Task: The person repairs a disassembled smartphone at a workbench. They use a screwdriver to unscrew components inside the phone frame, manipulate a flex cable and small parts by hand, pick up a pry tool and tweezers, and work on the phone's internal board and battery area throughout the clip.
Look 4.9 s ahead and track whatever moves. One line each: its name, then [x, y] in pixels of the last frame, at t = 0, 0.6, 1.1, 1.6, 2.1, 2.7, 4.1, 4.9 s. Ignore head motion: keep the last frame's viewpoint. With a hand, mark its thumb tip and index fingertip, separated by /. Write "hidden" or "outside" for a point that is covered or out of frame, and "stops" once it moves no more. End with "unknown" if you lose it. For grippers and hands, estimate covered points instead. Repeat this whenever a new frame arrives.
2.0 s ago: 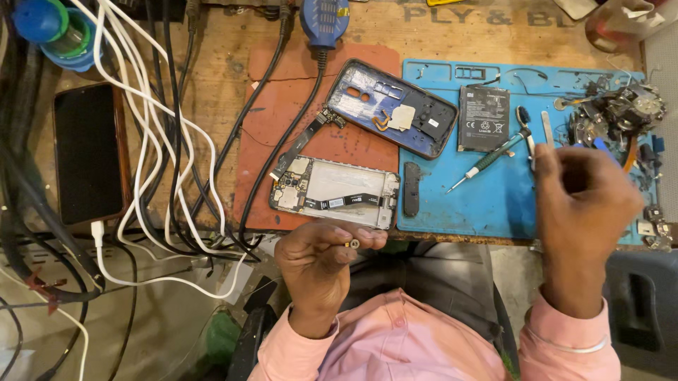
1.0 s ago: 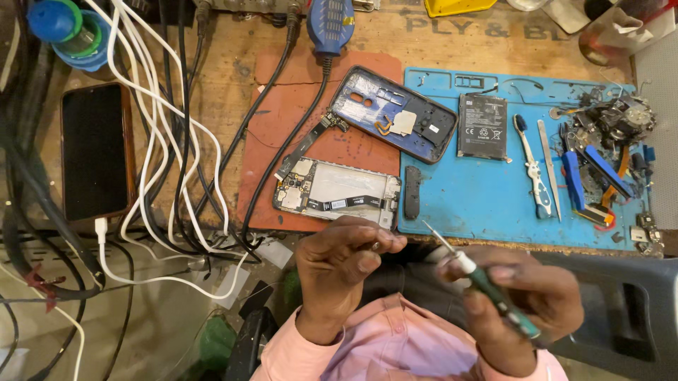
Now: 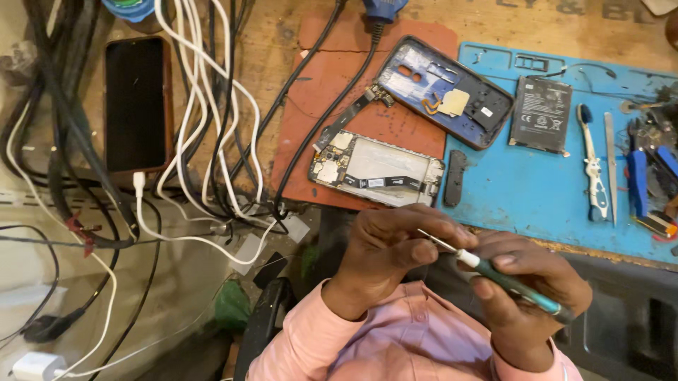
green precision screwdriver: [498, 277] [489, 270] [509, 255] [504, 260] [509, 263] [523, 254] [542, 164] [539, 165]
black flex cable with small circuit board: [347, 115] [347, 115] [347, 115] [347, 115] [347, 115] [347, 115] [360, 106] [400, 150]
left hand: [430, 252]/[446, 229] [436, 252]/[442, 240] [440, 262]/[445, 228] [450, 268]/[447, 242] [454, 266]/[450, 245] [451, 263]/[451, 243] [364, 131]/[352, 108] [398, 153]/[404, 150]
right hand: [479, 277]/[501, 263] [477, 278]/[489, 260] [508, 269]/[507, 246] [506, 274]/[500, 251] [507, 278]/[509, 256] [502, 264]/[541, 245] [503, 190]/[525, 167] [513, 190]/[542, 173]

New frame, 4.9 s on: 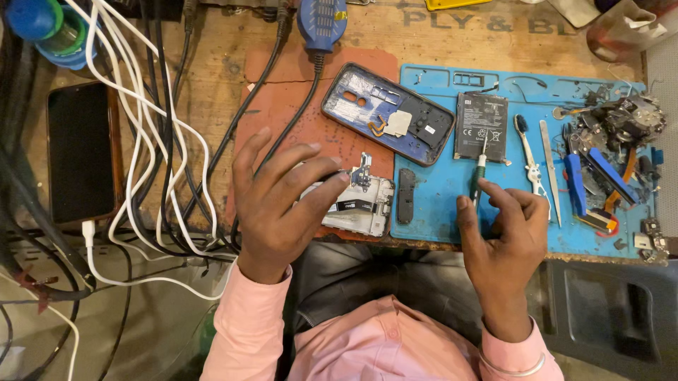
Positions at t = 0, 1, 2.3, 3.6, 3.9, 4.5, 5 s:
black flex cable with small circuit board: [341, 178] [359, 224] [340, 219] [356, 196] [355, 205] [344, 207] [332, 205]
left hand: [338, 181]/[341, 179] [353, 242]/[364, 226] [365, 224]/[363, 214] [376, 221]/[368, 216] [375, 226]/[362, 221] [363, 226]/[351, 223] [372, 226]/[360, 225]
right hand: [462, 202]/[485, 184] [385, 235]/[393, 219] [398, 224]/[392, 195] [387, 212]/[384, 182] [400, 195]/[394, 163] unknown

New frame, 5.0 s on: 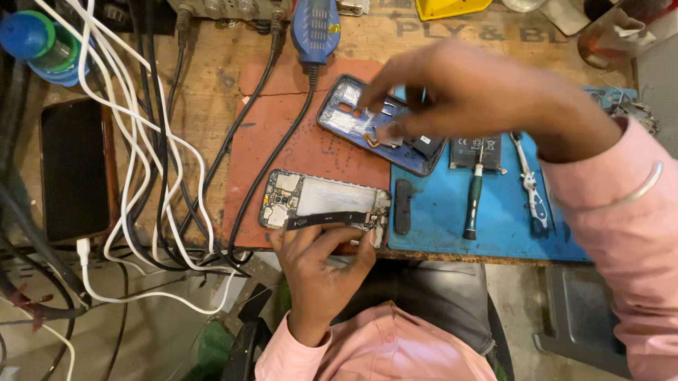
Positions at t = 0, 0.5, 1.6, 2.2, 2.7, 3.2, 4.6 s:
black flex cable with small circuit board: [331, 219] [366, 193] [378, 241] [377, 242] [383, 245] [387, 240] [373, 210]
opened phone frame with mainboard: [325, 206] [326, 209] [332, 197] stops
left hand: [371, 238]/[359, 238] [389, 244]/[357, 232] [351, 268]/[340, 250] [355, 265]/[347, 252] [355, 264]/[348, 252] [356, 263]/[351, 251] [361, 263]/[355, 248]
right hand: [409, 137]/[391, 110] [389, 202]/[379, 191] [380, 248]/[375, 232] [379, 247]/[376, 228] [388, 240]/[373, 231] [387, 237]/[374, 227] [381, 241]/[382, 213]

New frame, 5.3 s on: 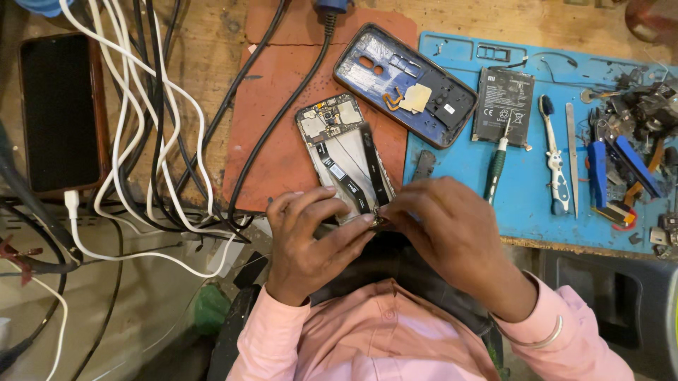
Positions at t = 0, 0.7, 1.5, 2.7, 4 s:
black flex cable with small circuit board: [374, 171] [365, 166] [413, 223] [411, 223] [409, 218]
left hand: [367, 235]/[366, 222] [379, 229]/[380, 217] [383, 228]/[380, 213] [383, 226]/[382, 212] [379, 228]/[376, 217]
right hand: [394, 218]/[398, 194] [409, 227]/[393, 202] [412, 227]/[400, 205] [414, 252]/[403, 230] [537, 175]/[553, 160]

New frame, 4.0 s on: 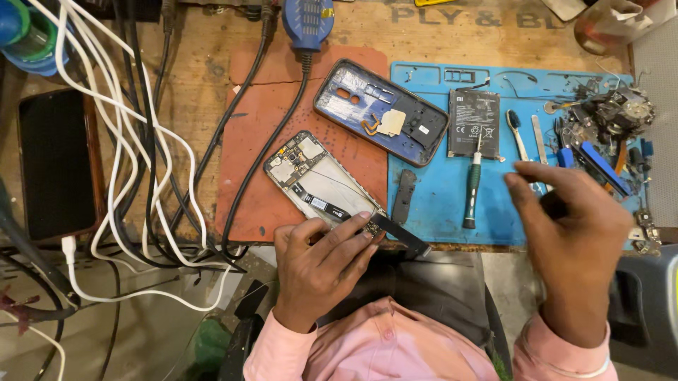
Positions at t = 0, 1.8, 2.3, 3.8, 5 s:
black flex cable with small circuit board: [397, 233] [399, 231] [399, 230] [410, 247] [407, 251]
metal tweezers: hidden hidden [470, 218] [489, 207] [515, 197]
black plastic speaker module: [404, 197] [404, 197] [404, 197] [404, 197] [428, 192]
left hand: [370, 245]/[366, 235] [370, 242]/[366, 230] [370, 244]/[367, 233] [380, 240]/[378, 220] [380, 240]/[378, 221]
right hand: [511, 182]/[523, 167] outside [453, 219]/[451, 199] [451, 194]/[452, 176] [468, 181]/[496, 184]

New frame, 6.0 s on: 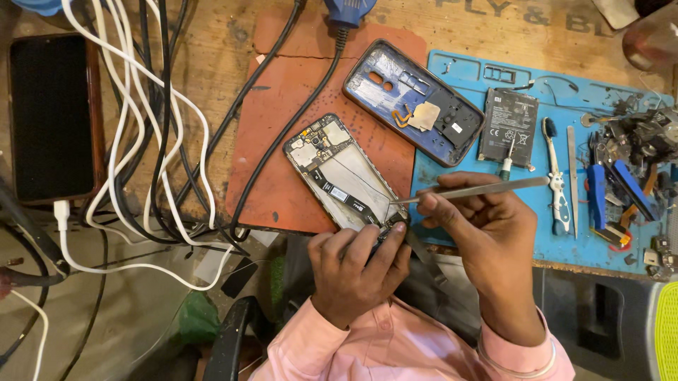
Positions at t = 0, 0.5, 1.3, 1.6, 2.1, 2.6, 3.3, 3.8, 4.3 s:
metal tweezers: [469, 192] [464, 185] [481, 197] [481, 197] [481, 200] [484, 204] [484, 206] [497, 211] [469, 218]
left hand: [404, 244]/[401, 226] [404, 244]/[402, 227] [403, 243]/[402, 228] [401, 244]/[400, 226] [402, 243]/[400, 226] [398, 240]/[400, 226] [395, 242]/[399, 227] [393, 241]/[401, 232] [391, 241]/[395, 239]
right hand: [436, 200]/[443, 178] [429, 195]/[439, 177] [440, 206]/[453, 189] [441, 205]/[454, 188] [442, 207]/[456, 191] [444, 209]/[461, 194] [441, 211]/[459, 195] [446, 213]/[467, 197] [426, 223]/[444, 209]

